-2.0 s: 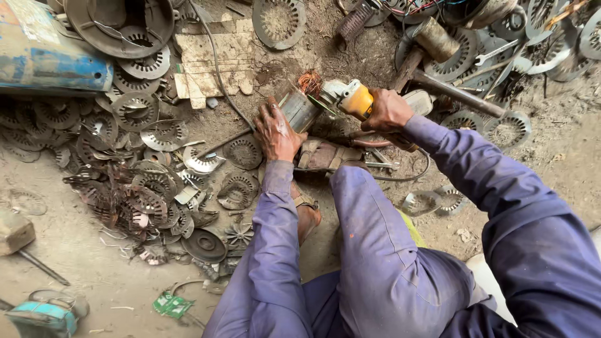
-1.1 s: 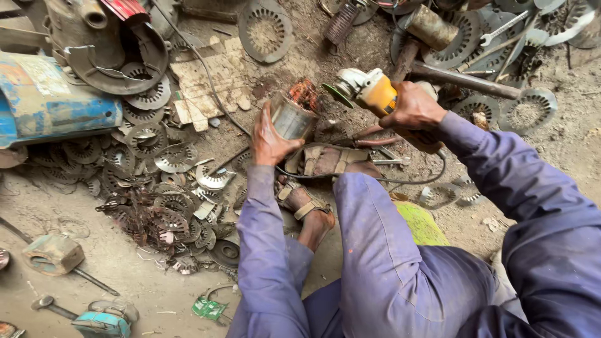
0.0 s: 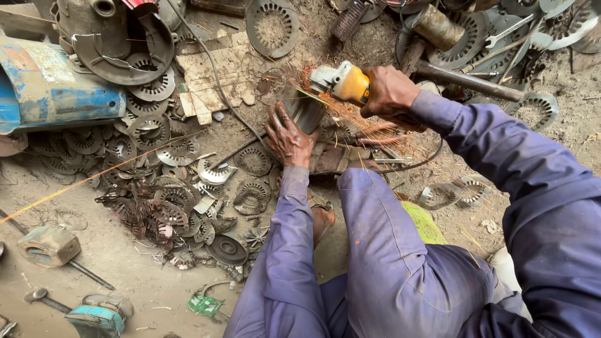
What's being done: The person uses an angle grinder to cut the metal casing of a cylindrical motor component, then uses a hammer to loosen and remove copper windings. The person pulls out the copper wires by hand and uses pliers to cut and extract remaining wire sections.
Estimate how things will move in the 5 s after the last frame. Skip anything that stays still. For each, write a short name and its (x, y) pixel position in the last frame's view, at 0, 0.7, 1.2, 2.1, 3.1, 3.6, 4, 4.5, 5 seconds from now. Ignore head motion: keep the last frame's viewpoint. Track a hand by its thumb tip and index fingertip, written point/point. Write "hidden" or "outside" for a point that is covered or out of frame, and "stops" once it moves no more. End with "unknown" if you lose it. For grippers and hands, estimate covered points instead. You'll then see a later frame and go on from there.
yellow angle grinder with green disc: (353, 86) (371, 90) (370, 89) (365, 87) (360, 92) (361, 94) (359, 92) (387, 96) (395, 93)
bunch of copper wire windings: (306, 77) (309, 81) (315, 81) (316, 77) (312, 81) (313, 81) (316, 78) (316, 87) (306, 80)
left hand: (317, 134)/(276, 102) (314, 135)/(272, 97) (320, 137)/(280, 103) (322, 135)/(283, 101) (318, 138)/(277, 105) (319, 138)/(278, 103) (319, 136)/(280, 103) (311, 138)/(278, 90) (301, 132)/(265, 85)
right hand: (365, 109)/(367, 87) (376, 113)/(382, 79) (379, 117)/(381, 83) (371, 109)/(372, 85) (369, 116)/(371, 91) (370, 116)/(372, 93) (367, 116)/(371, 93) (390, 124)/(398, 95) (393, 120)/(403, 93)

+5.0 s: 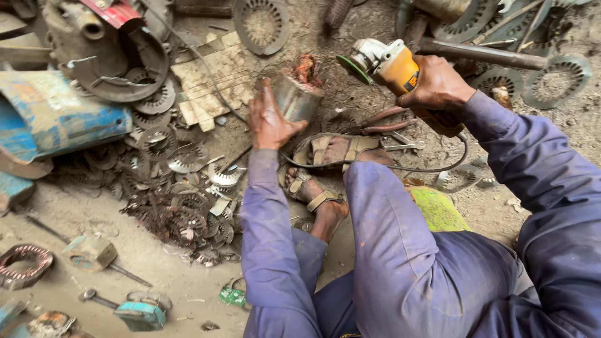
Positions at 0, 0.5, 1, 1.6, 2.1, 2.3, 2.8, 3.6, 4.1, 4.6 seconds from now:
yellow angle grinder with green disc: (400, 73) (401, 79) (403, 78) (367, 88) (362, 82) (360, 80) (374, 79) (360, 81) (367, 80) (382, 84)
cylindrical metal motor stator: (295, 100) (304, 107) (292, 96) (303, 98) (307, 95) (306, 92) (305, 95) (302, 98) (294, 96) (301, 105)
bunch of copper wire windings: (305, 69) (315, 79) (297, 70) (311, 72) (314, 68) (313, 65) (316, 69) (312, 71) (312, 70) (317, 77)
left hand: (305, 125)/(264, 80) (314, 134)/(278, 79) (303, 120)/(261, 76) (305, 117)/(280, 89) (305, 115)/(282, 84) (308, 115)/(282, 83) (311, 121)/(282, 84) (316, 127)/(274, 83) (315, 125)/(272, 79) (311, 132)/(273, 84)
right hand: (400, 103)/(410, 72) (401, 107)/(411, 78) (403, 108)/(412, 76) (374, 116)/(379, 83) (371, 110)/(380, 83) (368, 106)/(377, 82) (381, 106)/(390, 79) (367, 109)/(374, 87) (375, 107)/(381, 69) (383, 116)/(396, 81)

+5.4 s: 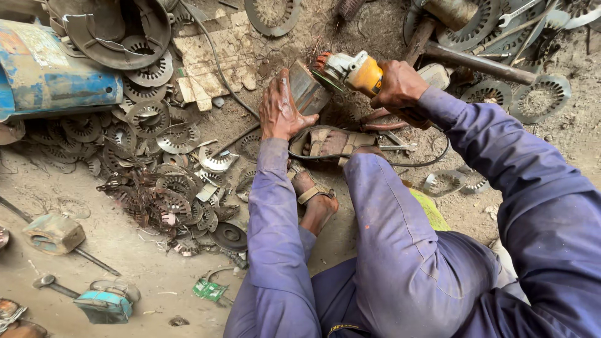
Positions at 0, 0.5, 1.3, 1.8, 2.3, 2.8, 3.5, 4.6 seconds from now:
yellow angle grinder with green disc: (367, 77) (382, 73) (396, 80) (388, 72) (371, 65) (374, 64) (381, 64) (367, 57)
cylindrical metal motor stator: (305, 91) (303, 89) (303, 89) (311, 83) stops
bunch of copper wire windings: (322, 62) (323, 65) (315, 56) (320, 49) (316, 50) (322, 44) (322, 48) hidden
left hand: (316, 119)/(282, 66) (312, 119)/(281, 67) (321, 109)/(278, 74) (320, 113)/(284, 69) (324, 111)/(288, 69) stops
right hand: (370, 99)/(382, 81) (383, 101)/(395, 71) (394, 106)/(404, 79) (391, 99)/(399, 71) (379, 93)/(387, 66) (379, 92)/(384, 65) (387, 92)/(391, 67) (375, 86)/(382, 65)

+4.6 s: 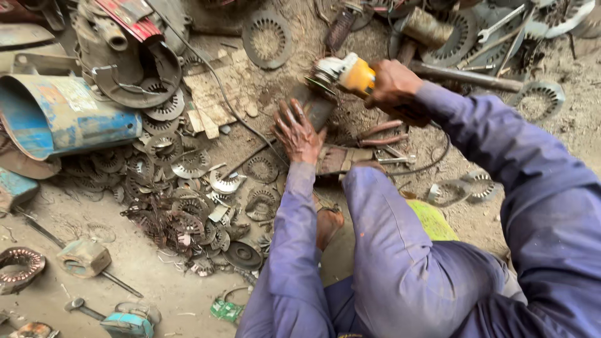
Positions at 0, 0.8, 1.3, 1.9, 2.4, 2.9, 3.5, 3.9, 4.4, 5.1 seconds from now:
yellow angle grinder with green disc: (359, 78) (396, 88) (408, 92) (405, 90) (392, 94) (378, 89) (394, 78) (401, 86) (415, 98) (415, 68)
cylindrical metal motor stator: (314, 105) (318, 112) (299, 100) (320, 109) (328, 115) (329, 115) (328, 115) (326, 115) (294, 110) (302, 112)
bunch of copper wire windings: hidden (327, 87) (308, 75) (325, 79) (334, 85) (333, 82) (340, 88) (337, 89) (318, 82) (329, 83)
left hand: (327, 131)/(288, 97) (332, 139)/(298, 103) (309, 124)/(266, 76) (333, 134)/(289, 99) (338, 144)/(303, 109) (341, 144)/(306, 109) (340, 140)/(308, 107) (333, 143)/(300, 106) (294, 138)/(273, 86) (307, 134)/(281, 117)
right hand: (368, 104)/(374, 84) (395, 117)/(403, 91) (404, 120)/(408, 87) (402, 118)/(408, 82) (396, 121)/(403, 96) (387, 116)/(397, 92) (395, 112)/(409, 90) (400, 118)/(410, 95) (408, 126)/(417, 102) (402, 101)/(406, 79)

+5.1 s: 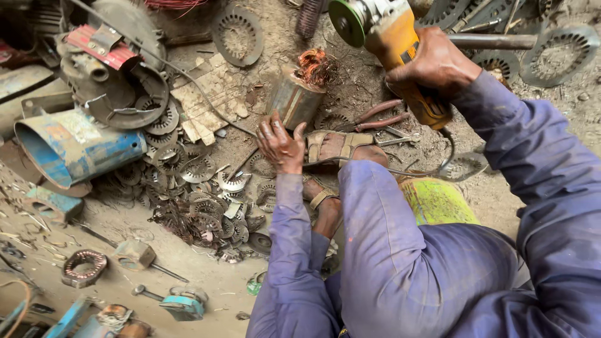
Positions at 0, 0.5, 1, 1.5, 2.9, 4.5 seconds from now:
yellow angle grinder with green disc: (396, 42) (264, 92) (233, 141) (243, 127) (241, 132) (241, 132)
cylindrical metal motor stator: (294, 102) (273, 115) (273, 115) (273, 115) (302, 92) (304, 90)
left hand: (303, 123)/(273, 111) (308, 136)/(294, 122) (277, 161)/(244, 154) (275, 139)/(248, 144) (333, 108)/(285, 75) (333, 109)/(286, 75)
right hand: (389, 80)/(394, 53) (267, 78)/(266, 67) (243, 154)/(248, 144) (345, 50)/(355, 25) (357, 33)/(364, 30) (322, 38)/(324, 22)

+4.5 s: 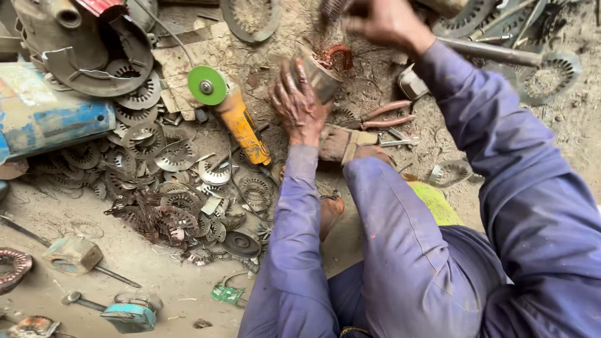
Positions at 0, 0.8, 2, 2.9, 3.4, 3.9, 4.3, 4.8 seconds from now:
cylindrical metal motor stator: (316, 77) (318, 80) (322, 84) (284, 110) (285, 103) stops
bunch of copper wire windings: (336, 58) (332, 54) (337, 84) (320, 97) (319, 98) (305, 107) (310, 113) (311, 117)
left hand: (334, 104)/(293, 59) (332, 108)/(297, 60) (342, 124)/(294, 88) (292, 141)/(259, 122) (323, 109)/(297, 88) (309, 125)/(291, 116) (313, 124)/(303, 114) (310, 131)/(299, 121)
right hand: (338, 25)/(340, 9) (349, 26)/(349, 32) (349, 77)/(348, 78) (336, 84)/(334, 89) (332, 92)/(330, 91) (316, 105)/(313, 89) (321, 119)/(317, 100) (317, 98)/(322, 96)

